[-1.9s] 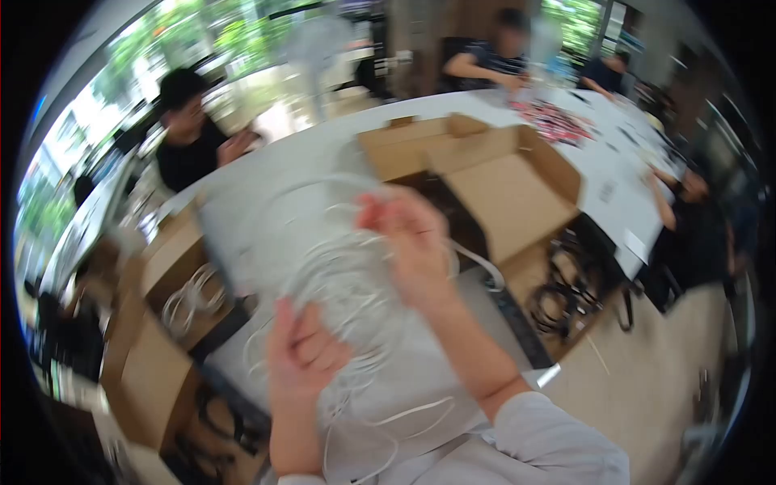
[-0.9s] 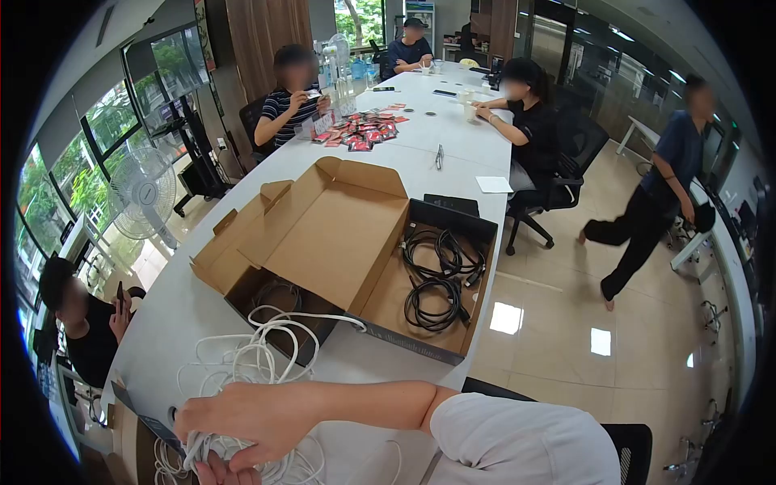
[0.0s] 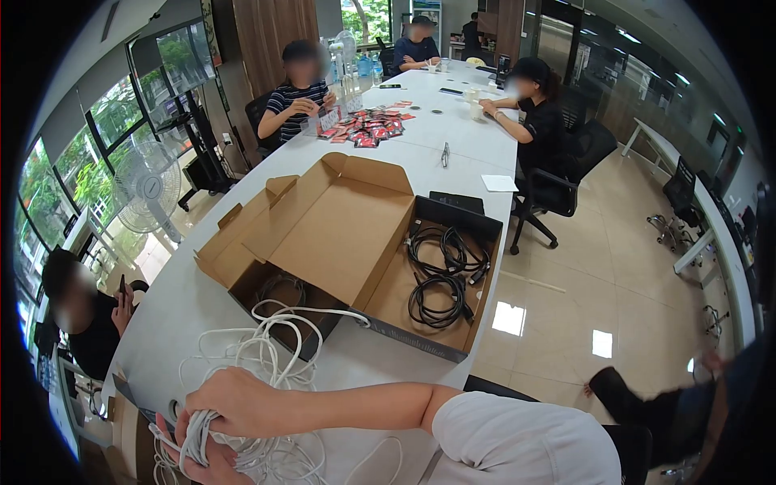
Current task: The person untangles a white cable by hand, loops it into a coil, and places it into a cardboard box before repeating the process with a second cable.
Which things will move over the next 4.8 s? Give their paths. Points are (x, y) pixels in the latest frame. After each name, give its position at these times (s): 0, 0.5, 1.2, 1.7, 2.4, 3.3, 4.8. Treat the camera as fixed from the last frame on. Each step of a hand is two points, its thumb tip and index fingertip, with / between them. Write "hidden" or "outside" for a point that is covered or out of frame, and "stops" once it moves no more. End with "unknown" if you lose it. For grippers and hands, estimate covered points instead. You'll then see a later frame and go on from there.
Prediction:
white cable: (200, 436) (211, 434) (207, 441) (212, 445) (215, 390) (209, 417) (217, 441)
left hand: (197, 433)/(170, 415) (217, 445)/(203, 433) (208, 445)/(183, 428) (216, 447)/(172, 419) (239, 465)/(159, 434) (224, 434)/(187, 435) (185, 465)/(141, 453)
right hand: (214, 426)/(198, 416) (218, 428)/(177, 410) (219, 431)/(199, 422) (222, 435)/(187, 426) (219, 360)/(209, 348) (224, 390)/(203, 377) (217, 403)/(205, 386)

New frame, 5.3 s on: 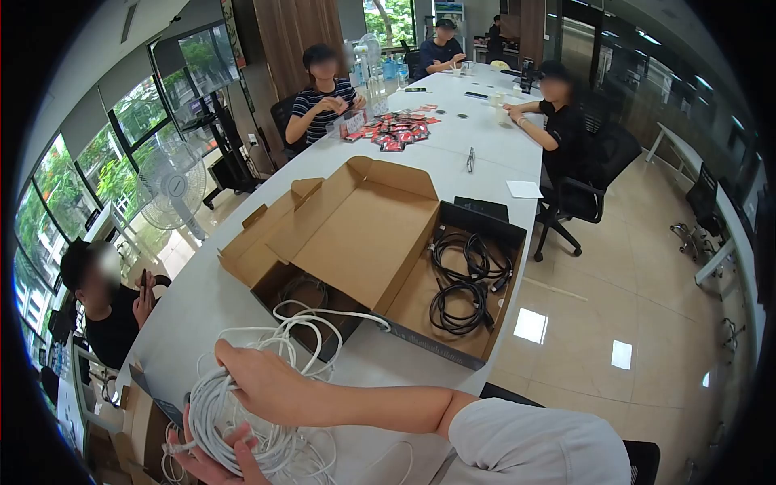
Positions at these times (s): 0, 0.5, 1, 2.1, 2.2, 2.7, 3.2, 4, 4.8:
white cable: (233, 418) (236, 422) (215, 430) (223, 451) (218, 448) (208, 457) (205, 474) (209, 462) (214, 457)
left hand: (219, 438)/(189, 434) (223, 449)/(202, 434) (199, 449)/(171, 436) (223, 468)/(193, 451) (206, 460)/(184, 444) (173, 452)/(172, 441) (180, 469)/(171, 458) (195, 463)/(171, 446) (207, 473)/(196, 459)
right hand: (241, 386)/(230, 363) (243, 394)/(233, 368) (231, 417)/(207, 377) (241, 439)/(219, 403) (238, 439)/(215, 401) (205, 422)/(196, 410) (211, 456)/(188, 431) (221, 455)/(207, 440) (216, 448)/(211, 450)

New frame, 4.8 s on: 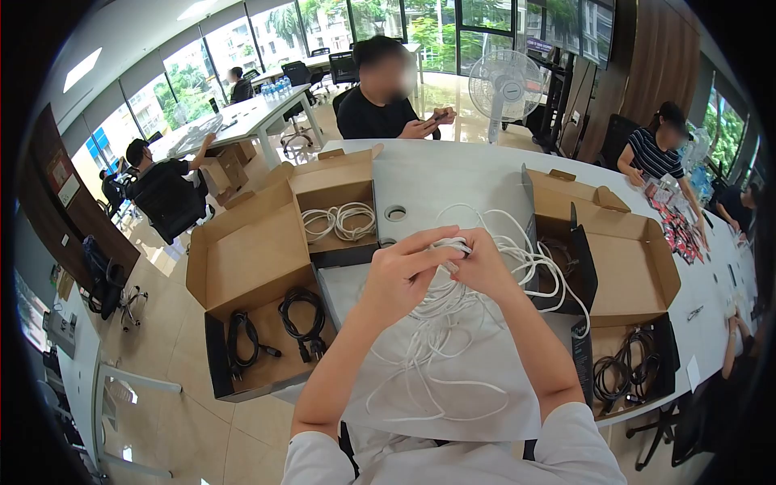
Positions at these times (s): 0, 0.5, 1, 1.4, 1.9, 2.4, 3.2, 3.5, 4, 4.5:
white cable: (446, 261) (446, 251) (466, 242) (469, 228) (450, 224) (447, 228) (455, 226) (450, 221) (444, 222) (454, 228)
left hand: (433, 262)/(457, 248) (439, 263)/(435, 229) (452, 265)/(459, 252) (449, 250)/(457, 251) (434, 228)/(424, 240) (425, 226)/(420, 234) (434, 225)/(421, 244) (431, 220)/(417, 240) (427, 223)/(413, 242) (443, 228)/(432, 246)
right hand: (443, 258)/(436, 255) (468, 233)/(461, 225) (492, 237)/(485, 224) (489, 234)/(485, 222) (476, 230)/(467, 220) (475, 224)/(460, 208) (478, 215)/(508, 191) (477, 216)/(486, 182) (477, 219)/(467, 193) (468, 218)/(476, 197)

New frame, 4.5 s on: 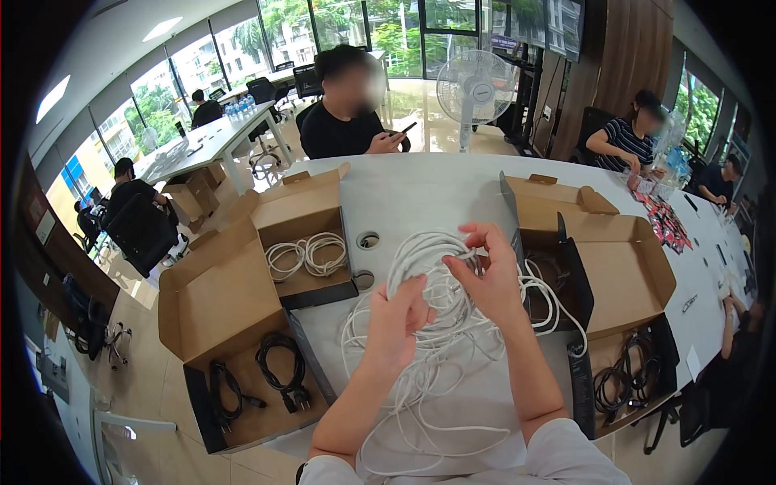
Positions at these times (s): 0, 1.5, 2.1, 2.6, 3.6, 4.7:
white cable: (434, 276) (457, 308) (424, 300) (393, 317) (322, 329) (303, 249)
left hand: (421, 280)/(410, 303) (472, 334)/(463, 305) (414, 319)/(408, 285) (382, 337)/(344, 272) (305, 361)/(283, 320) (303, 382)/(293, 359)
right hand: (450, 260)/(458, 234) (433, 267)/(435, 239) (416, 287)/(418, 241) (418, 329)/(408, 271) (359, 323)/(345, 306) (310, 230)/(320, 238)

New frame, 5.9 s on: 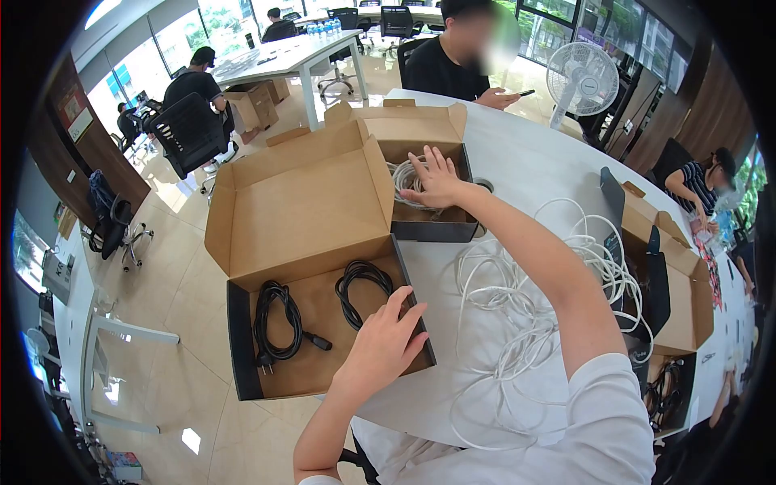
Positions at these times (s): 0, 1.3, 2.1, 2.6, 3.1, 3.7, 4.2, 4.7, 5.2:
white cable: (413, 181) (431, 185) stops
white cable: (515, 297) (515, 297) (571, 288) (613, 263) (611, 245) (565, 255) (622, 273) (598, 275) (629, 274)
left hand: (423, 336)/(422, 309) (499, 399)/(511, 361) (605, 261)/(606, 250) (609, 279)/(608, 278) (621, 204)/(626, 231) (561, 176)/(585, 161) (636, 275)/(639, 254) (607, 241)/(593, 254) (557, 190)/(535, 218)
right hand: (401, 196)/(413, 153) (479, 225)/(480, 188) (622, 290)/(601, 273) (719, 252)/(713, 242) (624, 267)/(628, 239) (607, 260)/(606, 252) (707, 247)/(691, 245) (673, 255)/(665, 250) (713, 252)/(709, 246)

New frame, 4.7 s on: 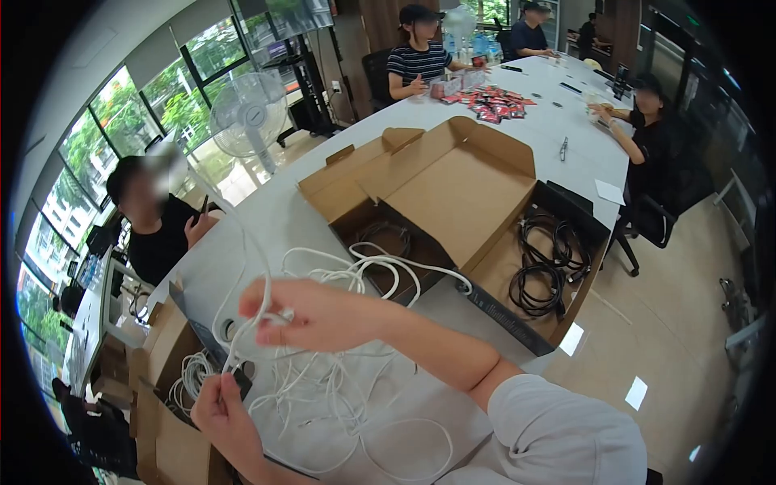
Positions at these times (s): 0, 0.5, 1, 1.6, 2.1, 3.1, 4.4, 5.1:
white cable: (297, 346) (324, 304) (322, 308) (258, 336) (241, 353) (241, 368) (245, 357) (226, 379)
left hand: (223, 376)/(231, 391) (164, 406)/(181, 425) (137, 432)/(130, 416) (243, 370)/(209, 344) (211, 381)/(216, 366) (212, 368)/(215, 346) (207, 373)/(200, 362) (213, 397)/(196, 372)
right hand: (258, 321)/(254, 322) (360, 173)/(344, 180) (392, 165)/(383, 163) (270, 279)/(259, 306) (256, 284)/(246, 291) (249, 318)/(247, 350) (277, 410)/(276, 403) (254, 362)/(259, 362)

